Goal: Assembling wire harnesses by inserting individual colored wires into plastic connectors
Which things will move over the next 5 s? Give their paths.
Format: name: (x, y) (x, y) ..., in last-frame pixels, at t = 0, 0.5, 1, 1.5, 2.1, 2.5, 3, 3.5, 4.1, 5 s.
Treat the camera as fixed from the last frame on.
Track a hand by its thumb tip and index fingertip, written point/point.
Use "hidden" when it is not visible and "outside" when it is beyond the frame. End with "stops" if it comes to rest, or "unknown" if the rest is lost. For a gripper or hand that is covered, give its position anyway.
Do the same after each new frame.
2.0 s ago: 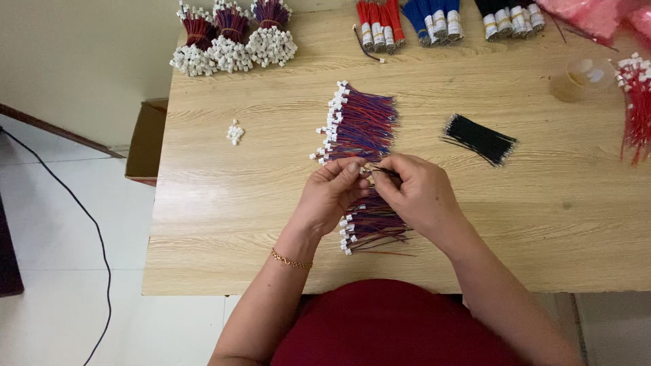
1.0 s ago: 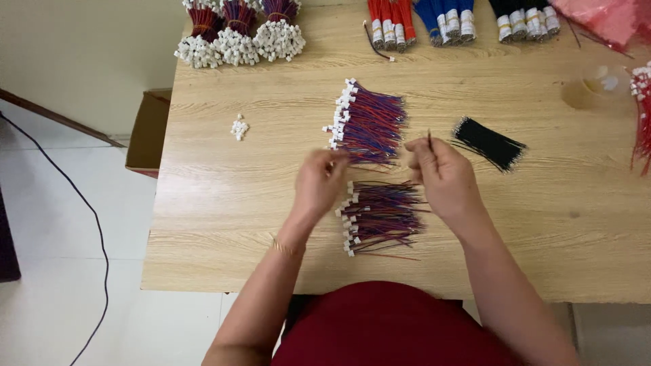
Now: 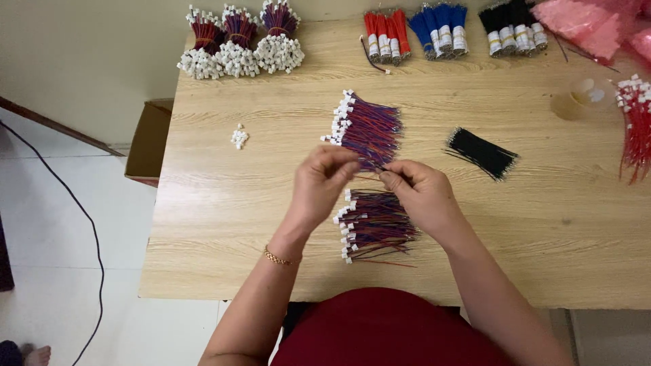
small bunch of black wires: (393, 174) (405, 183) (402, 180) (395, 183) (379, 183) (402, 160) (389, 165) (395, 181) (395, 189) (405, 209)
white connector with red and blue wires: (355, 160) (378, 181) (373, 180) (374, 181) (359, 196) (359, 196) (359, 196) hidden hidden hidden
white connector with red and blue wires: hidden hidden hidden hidden hidden hidden (350, 121) (369, 167) (367, 177) (379, 201)
left hand: (357, 163)/(356, 155) (372, 180)/(373, 175) (365, 179)/(371, 170) (368, 183)/(372, 174) (335, 154)/(335, 145) (350, 125)/(350, 113) (354, 127)/(355, 123) (366, 172)/(371, 158) (364, 177)/(369, 176) (371, 200)/(379, 196)
right hand: (386, 171)/(382, 168) (385, 183)/(388, 178) (387, 180)/(389, 178) (380, 182)/(386, 180) (377, 187)/(378, 188) (398, 171)/(395, 170) (389, 173)/(386, 163) (386, 179)/(381, 175) (384, 184)/(384, 185) (388, 205)/(388, 201)

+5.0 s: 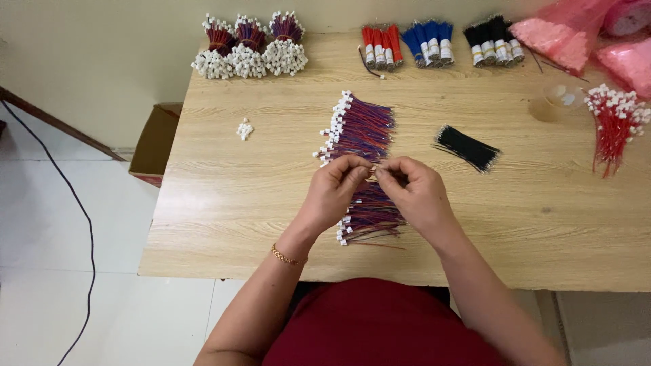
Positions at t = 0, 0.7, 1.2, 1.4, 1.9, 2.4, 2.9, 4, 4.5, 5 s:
small bunch of black wires: (395, 175) (395, 187) (381, 180) (381, 181) (383, 184) (387, 181) (394, 165) (387, 169) (381, 175) (379, 178)
white connector with red and blue wires: (371, 170) (365, 179) (356, 176) (356, 179) (359, 181) (368, 177) (352, 181) (353, 177) hidden hidden
white connector with red and blue wires: hidden hidden hidden hidden hidden hidden hidden (344, 156) (357, 174) (362, 176)
left hand: (365, 170)/(372, 167) (357, 176)/(365, 174) (350, 174)/(357, 172) (349, 176)/(356, 176) (352, 178)/(360, 175) (363, 176)/(370, 173) (351, 183)/(352, 180) (345, 159)/(347, 152) (354, 177)/(356, 170) (358, 181)/(359, 174)
right hand: (379, 171)/(379, 168) (381, 184)/(384, 183) (370, 182)/(372, 181) (369, 183)/(371, 182) (370, 185)/(372, 184) (373, 182)/(374, 181) (389, 162)/(379, 170) (376, 169)/(376, 168) (370, 175)/(371, 170) (372, 177)/(373, 177)

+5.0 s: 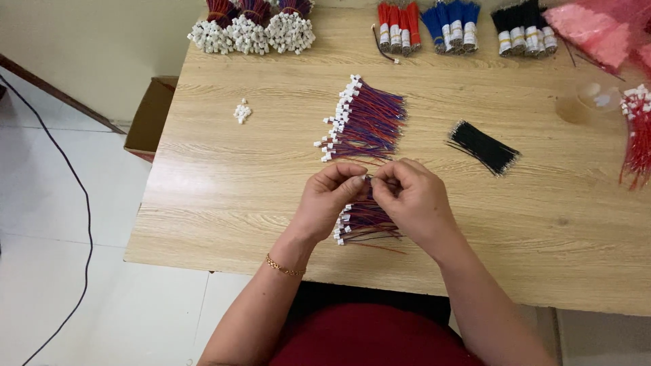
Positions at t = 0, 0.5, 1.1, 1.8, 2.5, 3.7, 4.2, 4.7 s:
small bunch of black wires: hidden hidden (476, 142) (527, 101) (535, 133) (450, 154) (419, 158) (401, 160)
left hand: (361, 180)/(362, 172) (361, 189)/(362, 181) (354, 189)/(360, 183) (357, 189)/(363, 186) (369, 199)/(373, 187) (330, 162)/(324, 153) (335, 151)/(330, 144) (336, 152)/(337, 142)
right hand: (376, 180)/(378, 180) (404, 171)/(405, 164) (471, 142)/(477, 140) (531, 108)/(522, 104) (536, 139)/(524, 139) (441, 162)/(437, 159) (410, 165)/(407, 169) (384, 164)/(385, 165)

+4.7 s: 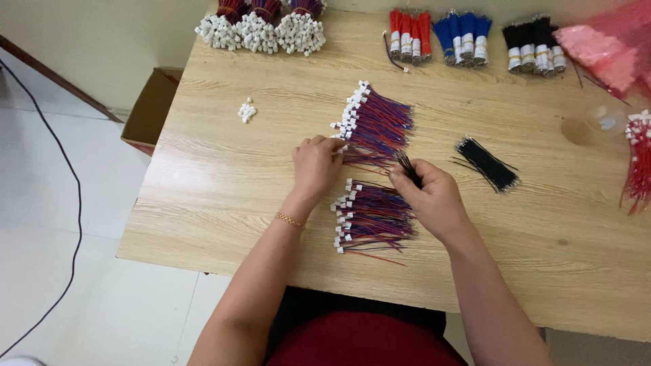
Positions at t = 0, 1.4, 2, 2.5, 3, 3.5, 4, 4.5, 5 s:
bunch of three-wire harnesses with white connectors: (373, 215) (373, 215) (373, 215) (373, 215) (374, 214) (247, 189) (221, 175) stops
small bunch of black wires: (411, 171) (395, 184) (387, 190) (477, 159) (456, 173) (433, 172) (427, 174) (401, 178) (385, 190)
white connector with red and blue wires: (342, 148) (365, 184) (368, 189) (360, 185) hidden hidden hidden hidden hidden
white connector with red and blue wires: hidden hidden hidden hidden hidden hidden (329, 158) (337, 161) (370, 191)
left hand: (341, 157)/(343, 147) (362, 186)/(367, 172) (366, 195)/(367, 185) (354, 193)/(359, 187) (370, 238)/(378, 202) (249, 201)/(244, 180) (330, 161)/(329, 145) (338, 168)/(341, 154) (369, 192)/(370, 183)
right hand: (394, 174)/(394, 175) (378, 182)/(378, 180) (375, 190)/(378, 191) (464, 159)/(451, 163) (446, 172)/(434, 178) (427, 173)/(421, 181) (425, 178)/(416, 179) (398, 184)/(397, 182) (381, 192)/(377, 191)

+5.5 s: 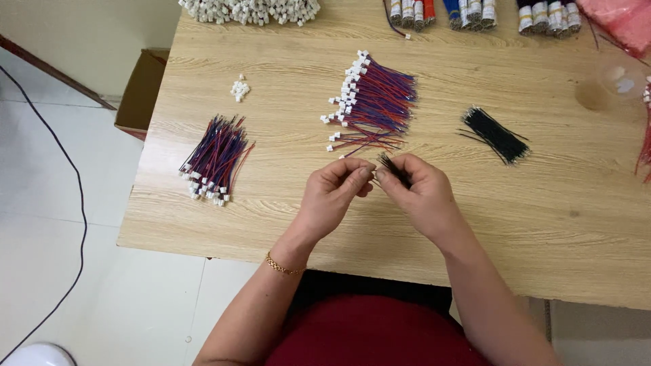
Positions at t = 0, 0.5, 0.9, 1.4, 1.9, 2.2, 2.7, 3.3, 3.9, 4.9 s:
small bunch of black wires: (396, 171) (397, 171) (397, 172) (407, 160) (402, 161) (392, 165) (402, 173) (401, 172) (395, 170) (429, 146)
white connector with red and blue wires: (371, 173) (365, 173) (367, 177) (355, 184) (343, 188) stops
white connector with red and blue wires: (342, 157) (342, 157) (342, 157) (342, 157) (344, 156) (352, 147) (374, 169) (369, 170) (364, 171) (339, 177)
left hand: (366, 170)/(371, 168) (359, 171)/(366, 163) (360, 177)/(365, 168) (351, 188)/(355, 182) (347, 161)/(341, 155) (349, 151)/(352, 146) (369, 171)/(371, 165) (362, 168)/(367, 163) (358, 167)/(366, 165) (337, 154)/(326, 142)
right hand: (380, 174)/(381, 170) (378, 178)/(382, 174) (381, 179)/(385, 174) (398, 160)/(390, 168) (395, 162)/(394, 164) (384, 166)/(383, 168) (383, 176)/(382, 169) (383, 173)/(385, 170) (379, 174)/(382, 173) (426, 148)/(415, 153)

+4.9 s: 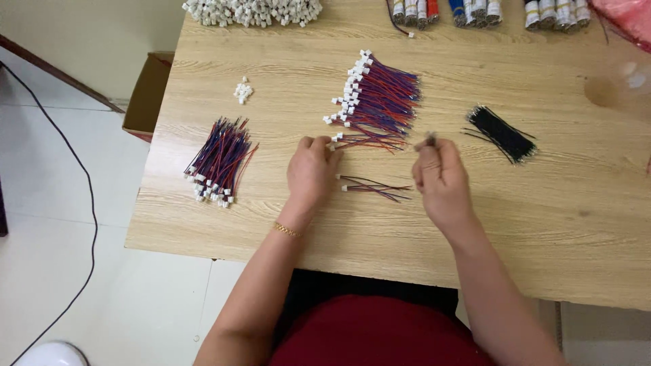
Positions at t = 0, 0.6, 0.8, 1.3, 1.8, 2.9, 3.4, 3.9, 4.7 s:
small bunch of black wires: (431, 144) (401, 164) (402, 169) (406, 172) (401, 174) (391, 176) (437, 140) (396, 160) (399, 174)
white connector with red and blue wires: (332, 147) (349, 142) (374, 164) (373, 172) (367, 170) (371, 175) (345, 181) (345, 181) hidden
white connector with red and blue wires: hidden hidden hidden hidden (337, 138) (337, 138) (337, 138) (334, 136) (372, 173)
left hand: (339, 153)/(328, 142) (350, 148)/(350, 140) (373, 170)/(374, 161) (366, 170)/(371, 169) (362, 171)/(367, 163) (365, 176)/(369, 169) (346, 160)/(343, 155) (336, 140)/(330, 133) (367, 172)/(368, 169)
right hand: (427, 147)/(416, 152) (386, 168)/(387, 164) (383, 171)/(383, 166) (387, 178)/(389, 174) (384, 177)/(385, 175) (378, 180)/(384, 183) (428, 141)/(415, 148) (393, 163)/(390, 168) (383, 175)/(383, 173)

